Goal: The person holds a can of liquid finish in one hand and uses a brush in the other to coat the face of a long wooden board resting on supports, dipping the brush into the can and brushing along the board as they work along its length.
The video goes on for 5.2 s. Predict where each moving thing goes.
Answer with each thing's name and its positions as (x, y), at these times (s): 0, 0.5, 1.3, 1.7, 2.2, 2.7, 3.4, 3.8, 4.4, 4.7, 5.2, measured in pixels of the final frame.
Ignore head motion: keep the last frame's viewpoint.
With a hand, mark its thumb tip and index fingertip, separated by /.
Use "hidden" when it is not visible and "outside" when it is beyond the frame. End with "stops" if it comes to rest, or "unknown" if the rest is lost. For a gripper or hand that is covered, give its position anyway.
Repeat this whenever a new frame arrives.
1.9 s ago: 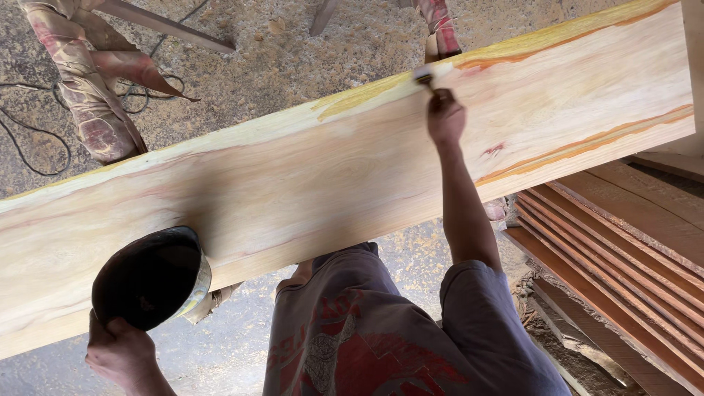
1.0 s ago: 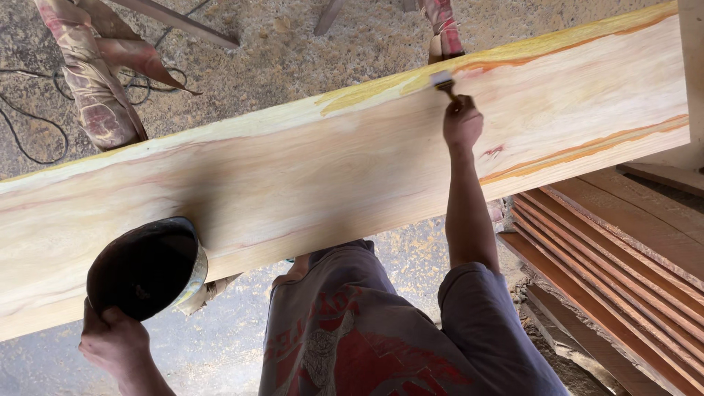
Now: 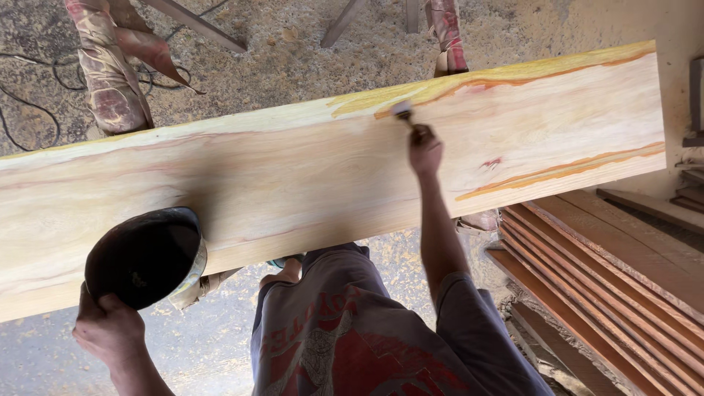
green and yellow metal can: (145, 259) (172, 247) (160, 262) (157, 260) (132, 242) (65, 266) (74, 274) (70, 276) (67, 268) (104, 231) (130, 220)
yellow-handled paintbrush: (408, 120) (296, 187) (230, 234) (198, 257) (201, 222) (297, 139) (257, 140) (243, 147) (298, 136) (342, 136) (331, 143)
left hand: (98, 297)/(106, 281) (117, 277)/(107, 255) (151, 269)/(131, 244) (142, 265)/(126, 240) (78, 263)/(75, 240) (1, 306)/(12, 291) (9, 313)/(14, 289) (4, 323)/(11, 297) (9, 313)/(17, 290) (52, 275)/(56, 252) (76, 257)/(85, 241)
right hand: (423, 122)/(423, 120) (309, 198)/(309, 189) (213, 242)/(219, 241) (202, 262)/(205, 254) (221, 228)/(220, 217) (304, 145)/(308, 140) (261, 145)/(267, 144) (251, 148)/(257, 149) (304, 142)/(308, 144) (337, 144)/(339, 146) (326, 153)/(329, 153)

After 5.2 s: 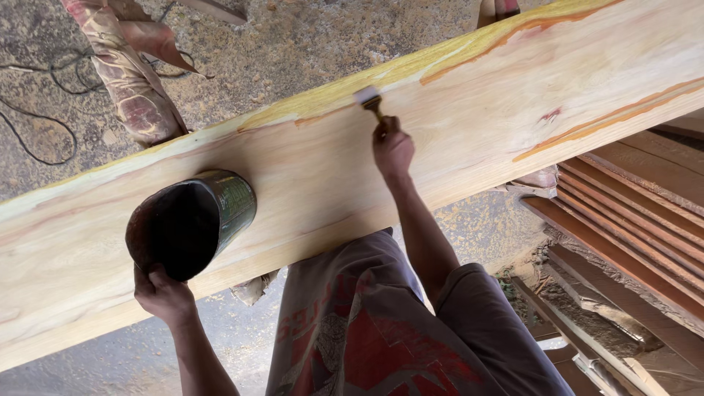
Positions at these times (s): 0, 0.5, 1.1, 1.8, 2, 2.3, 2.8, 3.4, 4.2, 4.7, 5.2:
green and yellow metal can: (189, 223) (187, 226) (194, 221) (222, 224) (227, 226) (229, 234) (225, 230) (228, 204) (220, 225) (205, 230) (202, 233)
yellow-handled paintbrush: (376, 111) (406, 93) (380, 138) (257, 235) (258, 217) (261, 224) (267, 238) (338, 181) (372, 119) (407, 105) (440, 86)
left hand: (151, 268)/(153, 250) (149, 271)/(149, 249) (158, 266)/(155, 243) (202, 237)/(181, 216) (220, 236)/(197, 217) (229, 246)/(205, 227) (218, 240)/(197, 219) (185, 219)/(173, 200) (170, 250)/(180, 242) (163, 268)/(173, 256) (160, 270)/(172, 258)
right hand: (372, 123)/(374, 122) (400, 107)/(403, 106) (392, 151)/(395, 146) (275, 241)/(271, 229) (264, 228)/(264, 221) (262, 212)/(266, 211) (283, 242)/(285, 233) (360, 190)/(359, 180) (383, 128)/(387, 123) (416, 113)/(417, 112) (435, 99)/(436, 100)

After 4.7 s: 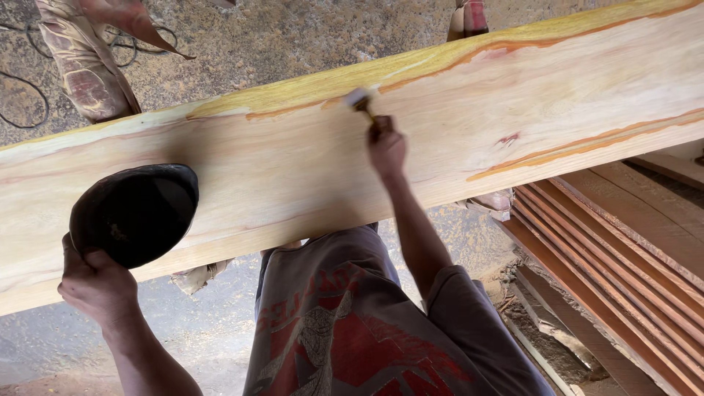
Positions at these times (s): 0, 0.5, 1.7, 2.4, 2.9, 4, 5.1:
green and yellow metal can: (134, 216) (131, 219) (135, 230) (151, 285) outside outside outside
yellow-handled paintbrush: (366, 112) (400, 98) (470, 79) (329, 153) (184, 265) outside outside
left hand: (78, 251)/(96, 239) (76, 252)/(96, 241) (101, 272)/(100, 259) (137, 334)/(127, 319) outside outside outside
right hand: (374, 122)/(376, 120) (394, 110)/(396, 111) (465, 83)/(468, 85) (346, 168)/(344, 157) (199, 268)/(195, 256) outside outside

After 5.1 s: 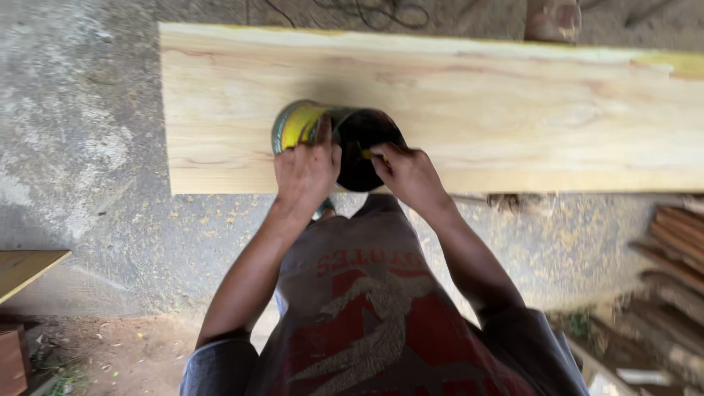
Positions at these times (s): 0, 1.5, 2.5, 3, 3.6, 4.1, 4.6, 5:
green and yellow metal can: (338, 143) (337, 134) (333, 122) (332, 122) (322, 119) (304, 116) (318, 117) (328, 118)
yellow-handled paintbrush: (367, 154) (407, 172) (484, 94) (486, 80) (483, 82) (535, 84) (585, 79) (637, 80)
left hand: (329, 140)/(322, 110) (323, 120)/(323, 98) (294, 118)/(293, 97) (291, 117)/(285, 99) (279, 114)/(282, 105) (256, 118)/(264, 115) (278, 110)/(280, 106) (288, 105)/(287, 101)
right hand: (376, 161)/(376, 152) (426, 182)/(429, 174) (489, 116)/(492, 101) (488, 90)/(493, 80) (489, 92)/(494, 79) (548, 92)/(546, 82) (590, 88)/(586, 78) (639, 86)/(638, 76)

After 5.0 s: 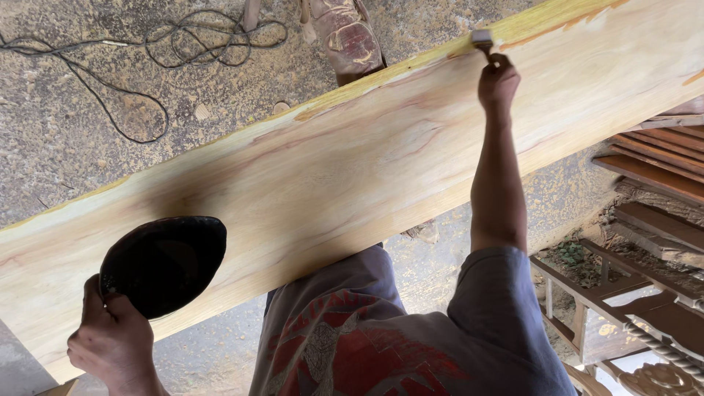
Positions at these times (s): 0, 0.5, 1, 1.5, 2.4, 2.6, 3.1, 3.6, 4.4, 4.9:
green and yellow metal can: (163, 266) (157, 264) (161, 262) (168, 259) (251, 235) (296, 220) (305, 229) (306, 246) (314, 238) (314, 254)
yellow-handled paintbrush: (487, 52) (445, 77) (399, 90) (400, 156) (475, 159) (482, 142) (484, 70) (500, 48) (452, 103) (427, 147)
left hand: (100, 296)/(106, 281) (94, 291)/(108, 283) (107, 303)/(113, 286) (125, 296)/(109, 278) (213, 263)/(197, 244) (257, 249)/(245, 227) (279, 263)/(269, 249) (281, 282)/(268, 271) (301, 279)/(290, 269) (289, 298)/(271, 284)
right hand: (491, 58)/(487, 46) (446, 87)/(443, 76) (399, 104)/(399, 90) (405, 170)/(408, 156) (480, 178)/(483, 165) (487, 158)/(490, 146) (486, 78)/(489, 64) (492, 56)/(493, 47) (463, 114)/(461, 104) (449, 159)/(442, 145)

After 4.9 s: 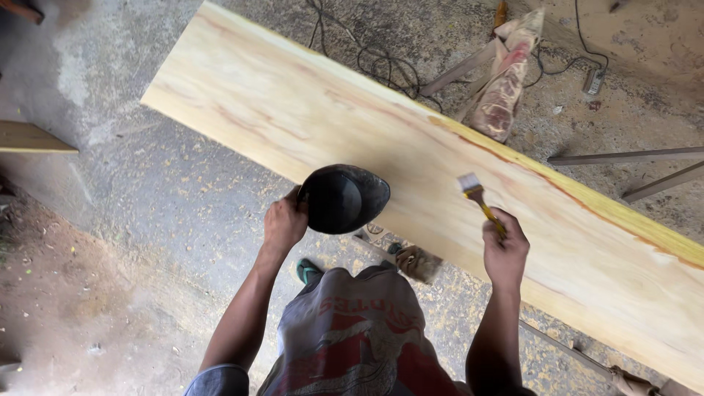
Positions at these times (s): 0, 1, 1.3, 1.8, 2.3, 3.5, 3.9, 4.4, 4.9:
green and yellow metal can: (343, 199) (217, 178) (217, 131) (212, 72) (213, 69) (188, 74) (187, 76) (185, 76) (180, 81)
yellow-handled paintbrush: (482, 204) hidden hidden (239, 80) (226, 73) (312, 80) (309, 79) (328, 86) (361, 105)
left hand: (301, 203)/(301, 187) (205, 188)/(190, 166) (202, 143)/(191, 120) (183, 76)/(178, 61) (176, 59)/(183, 47) (150, 56)/(161, 54) (148, 56)/(158, 56) (143, 55)/(154, 54) (136, 65)/(145, 67)
right hand: (488, 224)/(492, 211) (260, 185)/(264, 187) (250, 148)/(255, 151) (249, 84)/(251, 74) (234, 84)/(238, 74) (315, 84)/(320, 81) (310, 83)/(315, 82) (329, 87)/(333, 88) (361, 109)/(364, 108)

